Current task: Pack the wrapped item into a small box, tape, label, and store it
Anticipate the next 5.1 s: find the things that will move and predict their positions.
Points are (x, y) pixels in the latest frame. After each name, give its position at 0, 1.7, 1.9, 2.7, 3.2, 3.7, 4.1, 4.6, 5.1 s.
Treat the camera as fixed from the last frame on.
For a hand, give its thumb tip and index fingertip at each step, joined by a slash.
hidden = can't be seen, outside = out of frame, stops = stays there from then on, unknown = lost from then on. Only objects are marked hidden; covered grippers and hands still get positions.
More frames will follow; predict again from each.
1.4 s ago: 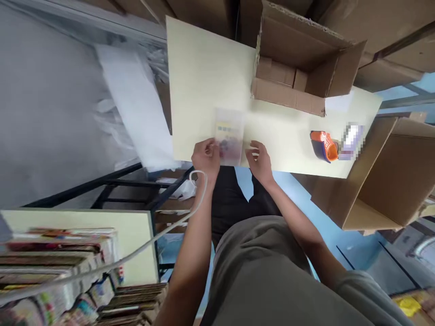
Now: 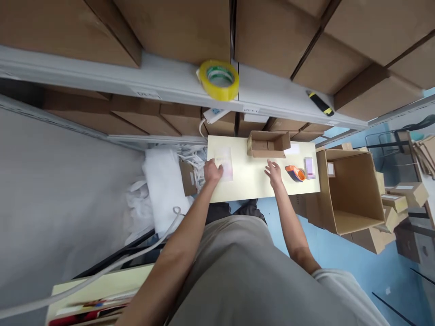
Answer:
foam-wrapped item: (224, 164) (225, 165) (225, 163) (273, 169) (265, 170) (264, 169) (264, 169) (264, 169) hidden
small cardboard box: (268, 144) (268, 144) (268, 144) (268, 144) (268, 144) (269, 170) (267, 170) (268, 167) (268, 163)
left hand: (221, 165)/(218, 160) (224, 168)/(219, 168) (224, 165)/(222, 166) (262, 172)/(263, 172) (257, 171)/(259, 170) (258, 182)/(255, 166) (261, 187)/(253, 161) (261, 180)/(256, 165) (254, 164)/(253, 161)
right hand: (268, 158)/(269, 160) (284, 186)/(287, 181) (281, 187)/(283, 183) (280, 173)/(278, 165) (274, 170)/(269, 169) (281, 169)/(278, 161) (274, 160)/(274, 153) (277, 170)/(276, 168) (282, 165)/(281, 163)

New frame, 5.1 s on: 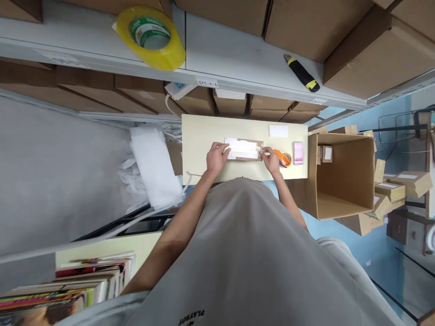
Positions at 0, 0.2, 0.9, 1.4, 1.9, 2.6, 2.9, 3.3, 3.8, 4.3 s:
small cardboard box: (243, 149) (242, 152) (239, 160) stops
orange and blue tape dispenser: (283, 158) (283, 158) (280, 156) (271, 149) (243, 157) (229, 175) (223, 179) (215, 185) (218, 189) (234, 179)
left hand: (228, 149)/(229, 145) (226, 153)/(226, 149) (220, 160)/(222, 156) (238, 165)/(242, 163) (237, 168)/(236, 164) (203, 184)/(209, 174) (189, 193)/(194, 191) (182, 199)/(192, 190) (198, 183)/(202, 178) (208, 167)/(206, 166)
right hand: (261, 152)/(262, 149) (262, 153)/(260, 152) (277, 162)/(280, 157) (266, 155)/(265, 154) (237, 167)/(233, 160) (230, 188)/(232, 181) (221, 193)/(223, 184) (211, 201)/(214, 188) (213, 203)/(227, 194) (228, 189)/(244, 186)

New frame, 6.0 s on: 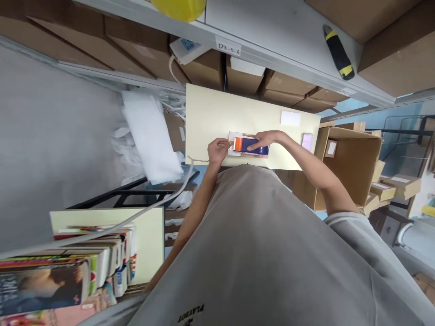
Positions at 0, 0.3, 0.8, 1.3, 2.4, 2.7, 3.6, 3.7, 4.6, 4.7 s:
small cardboard box: (247, 144) (247, 144) (247, 144) (247, 144) (248, 144) (249, 145) (239, 131) (238, 128) (230, 122) (230, 122)
orange and blue tape dispenser: (250, 145) (264, 149) (295, 153) (280, 148) (282, 147) (282, 147) (282, 147) (282, 147) (272, 155) (271, 157)
left hand: (232, 142)/(228, 142) (231, 142)/(228, 142) (230, 142)/(227, 142) (229, 142)/(226, 142) (240, 145)/(233, 142) (230, 146)/(230, 140) (228, 149)/(219, 136) (227, 145)/(215, 133) (269, 165)/(265, 163) (270, 167)/(267, 165)
right hand: (246, 154)/(251, 149) (256, 158)/(265, 158) (287, 159)/(295, 161) (270, 153)/(273, 151) (264, 144)/(263, 147) (269, 146)/(269, 147) (255, 152)/(255, 148) (261, 148)/(262, 143) (272, 162)/(267, 160) (271, 164)/(266, 161)

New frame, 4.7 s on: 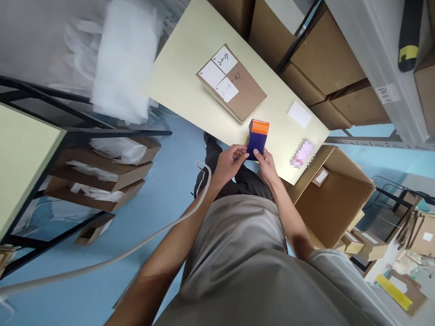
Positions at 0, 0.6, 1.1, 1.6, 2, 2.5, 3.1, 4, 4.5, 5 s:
small cardboard box: (231, 83) (231, 83) (231, 83) (231, 83) (231, 83) (231, 83) (227, 73) (237, 84) (240, 83) (241, 91)
orange and blue tape dispenser: (257, 139) (251, 152) (254, 161) (269, 159) (272, 142) (268, 141) (259, 145) (279, 153) (282, 116) (251, 132)
left hand: (250, 153)/(248, 150) (234, 143)/(234, 131) (246, 155)/(243, 155) (225, 137)/(223, 139) (223, 116)/(220, 117) (223, 106)/(224, 108) (225, 99)/(220, 95) (243, 104)/(226, 88) (247, 103)/(234, 88) unknown
right hand: (254, 149)/(249, 146) (249, 163)/(249, 158) (256, 174)/(256, 170) (269, 169)/(274, 171) (267, 150)/(269, 149) (265, 151)/(267, 147) (257, 153)/(258, 151) (275, 158)/(277, 159) (279, 125)/(282, 122) (256, 140)/(251, 134)

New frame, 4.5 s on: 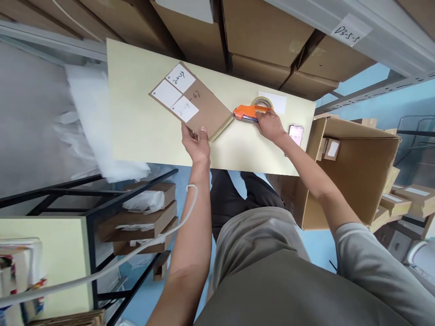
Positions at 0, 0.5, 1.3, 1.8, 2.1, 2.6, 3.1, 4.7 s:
small cardboard box: (192, 101) (197, 109) (205, 121) (202, 120) (200, 112) (198, 113) (201, 114) (199, 120)
orange and blue tape dispenser: (253, 111) (228, 145) (231, 155) (256, 137) (243, 142) (247, 151) (254, 128) (262, 129)
right hand: (255, 122)/(258, 117) (238, 149)/(232, 145) (234, 163)/(229, 162) (260, 146)/(257, 142) (246, 149)/(243, 148) (254, 156)/(249, 151) (245, 133)/(250, 131) (234, 131)/(224, 130)

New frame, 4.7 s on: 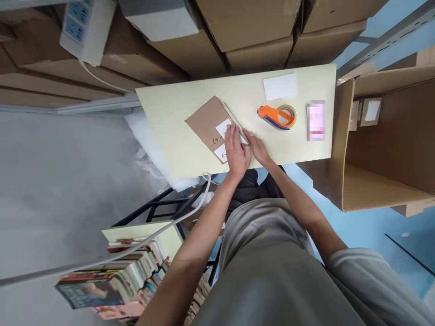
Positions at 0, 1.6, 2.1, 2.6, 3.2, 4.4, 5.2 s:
small cardboard box: (217, 129) hidden (228, 130) (223, 139) (217, 138) stops
orange and blue tape dispenser: (277, 117) (277, 117) (277, 117) (276, 117) (277, 116) outside outside

